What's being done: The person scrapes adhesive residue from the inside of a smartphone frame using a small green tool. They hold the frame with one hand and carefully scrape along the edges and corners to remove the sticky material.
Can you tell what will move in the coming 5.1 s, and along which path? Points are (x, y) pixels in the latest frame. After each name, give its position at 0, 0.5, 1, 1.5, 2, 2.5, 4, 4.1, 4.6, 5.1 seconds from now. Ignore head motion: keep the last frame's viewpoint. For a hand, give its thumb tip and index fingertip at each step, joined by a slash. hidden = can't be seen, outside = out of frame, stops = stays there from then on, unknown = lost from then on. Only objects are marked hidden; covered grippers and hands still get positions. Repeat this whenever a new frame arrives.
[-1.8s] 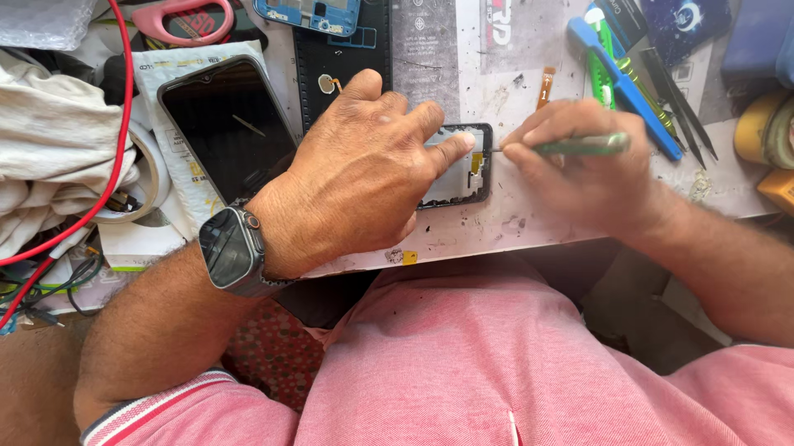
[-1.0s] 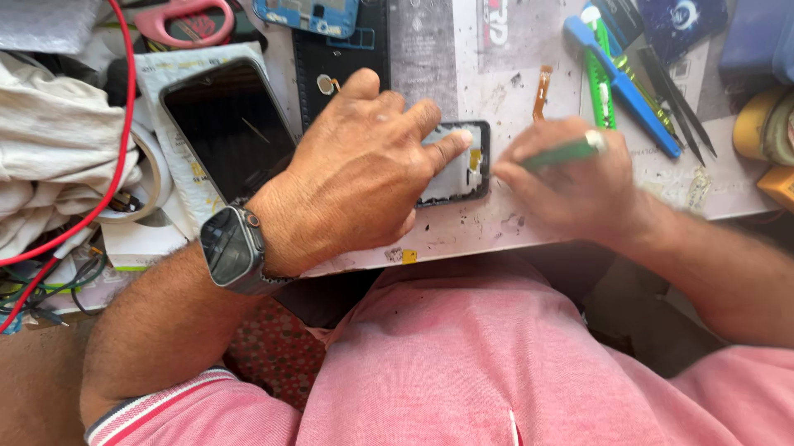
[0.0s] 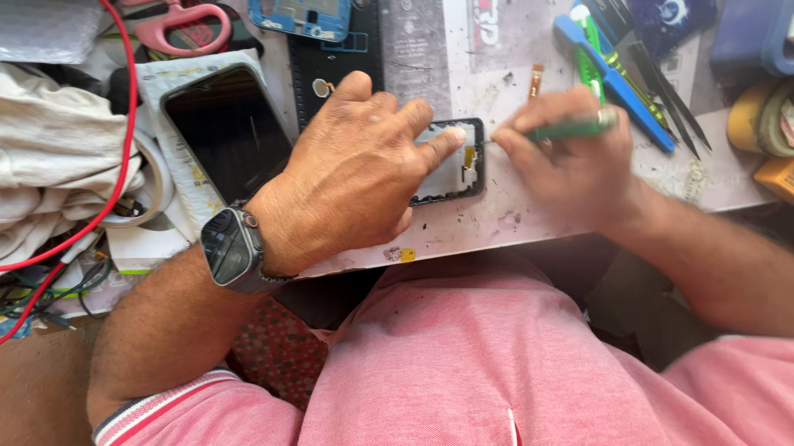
small green screwdriver: (558, 130) (575, 105) (543, 151) (619, 102) (580, 193) (566, 207) (585, 210) (581, 237) (568, 154) (533, 169)
black smartphone frame with gray plate: (409, 165) (409, 165) (409, 165) (409, 165) (409, 165) (409, 165) (456, 191) (476, 215) (419, 186) (403, 193)
blue toothbrush: (615, 83) (615, 83) (615, 83) (611, 71) (565, 160) (554, 171) (617, 103) stops
left hand: (400, 197)/(459, 136) (410, 199)/(467, 135) (414, 197)/(469, 122) (411, 199)/(462, 128) (404, 195)/(458, 127) (407, 197)/(467, 125) (464, 237)/(491, 160) (476, 234)/(520, 170) (440, 179)/(472, 107) (439, 177)/(448, 118)
right hand: (500, 140)/(530, 124) (536, 136)/(531, 112) (516, 169)/(539, 159) (623, 119)/(630, 93) (610, 179)/(571, 148) (604, 188)/(553, 154) (542, 212)/(545, 202) (545, 239)/(548, 227) (529, 175)/(536, 158) (483, 174)/(502, 157)

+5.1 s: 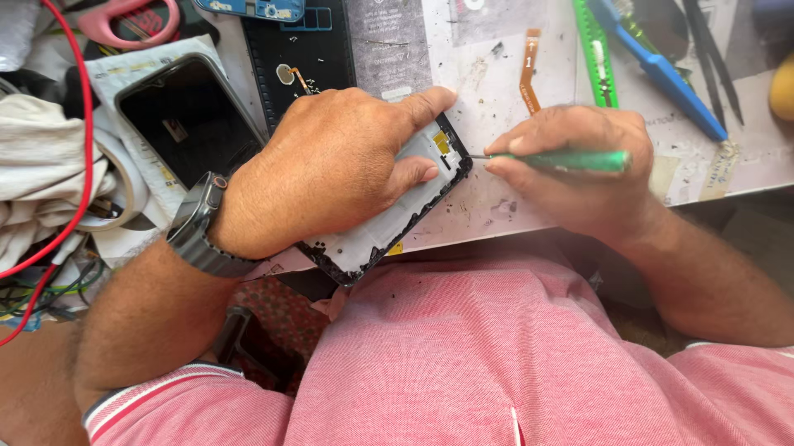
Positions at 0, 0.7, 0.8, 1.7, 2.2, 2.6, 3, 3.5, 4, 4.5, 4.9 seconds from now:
small green screwdriver: (556, 160) (554, 202) (561, 196) (558, 191) (555, 199) (541, 216) (543, 208) (551, 179) (551, 175) (554, 188) (558, 174)
right hand: (490, 165)/(515, 146) (490, 179)/(520, 178) (492, 177)/(526, 176) (496, 169)/(522, 171) (484, 175)/(510, 175) (479, 186)/(509, 185) (487, 181)/(515, 179) (488, 174)/(519, 166) (488, 176)/(515, 169) (493, 174)/(523, 174) (499, 164)/(529, 160)

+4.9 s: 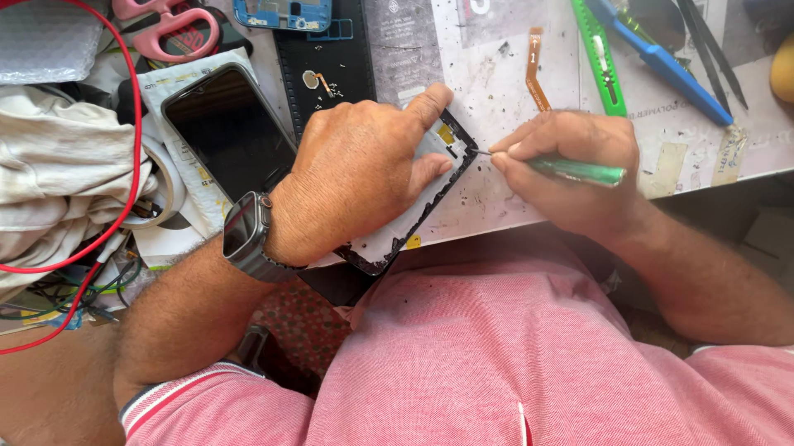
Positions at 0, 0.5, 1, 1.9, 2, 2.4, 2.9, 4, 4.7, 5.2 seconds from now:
small green screwdriver: (552, 165) (551, 166) (548, 184) (538, 196) (548, 168) (536, 188) (544, 171) (525, 193) (541, 173) (526, 192)
right hand: (499, 159)/(525, 154) (491, 156)/(519, 156) (487, 163)/(518, 166) (483, 167)/(511, 170) (486, 162)/(512, 168) (477, 173)/(500, 181) (483, 161)/(506, 171) (483, 156)/(503, 168) (479, 164)/(502, 175) (479, 157)/(498, 166)

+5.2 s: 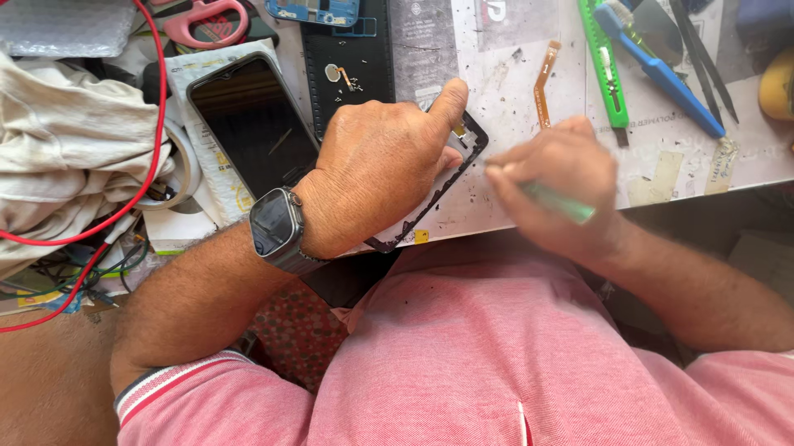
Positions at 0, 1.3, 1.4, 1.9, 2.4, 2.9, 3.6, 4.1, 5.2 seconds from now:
small green screwdriver: (542, 193) (666, 120) (636, 146) (546, 185) (547, 195) (544, 196) (542, 212) (547, 207) (564, 181)
black smartphone frame with gray plate: (421, 178) (456, 150) (451, 149) (446, 151) stops
left hand: (459, 161)/(453, 87) (469, 160)/(467, 100) (462, 160)/(463, 67) (458, 158)/(454, 39) stops
right hand: (497, 158)/(516, 167) (587, 120)/(566, 111) (577, 152)/(567, 138) (515, 184)/(525, 171) (518, 180)/(528, 167) (517, 184)/(528, 167) (504, 196)/(516, 184) (498, 204)/(510, 194) (516, 183)/(527, 169)

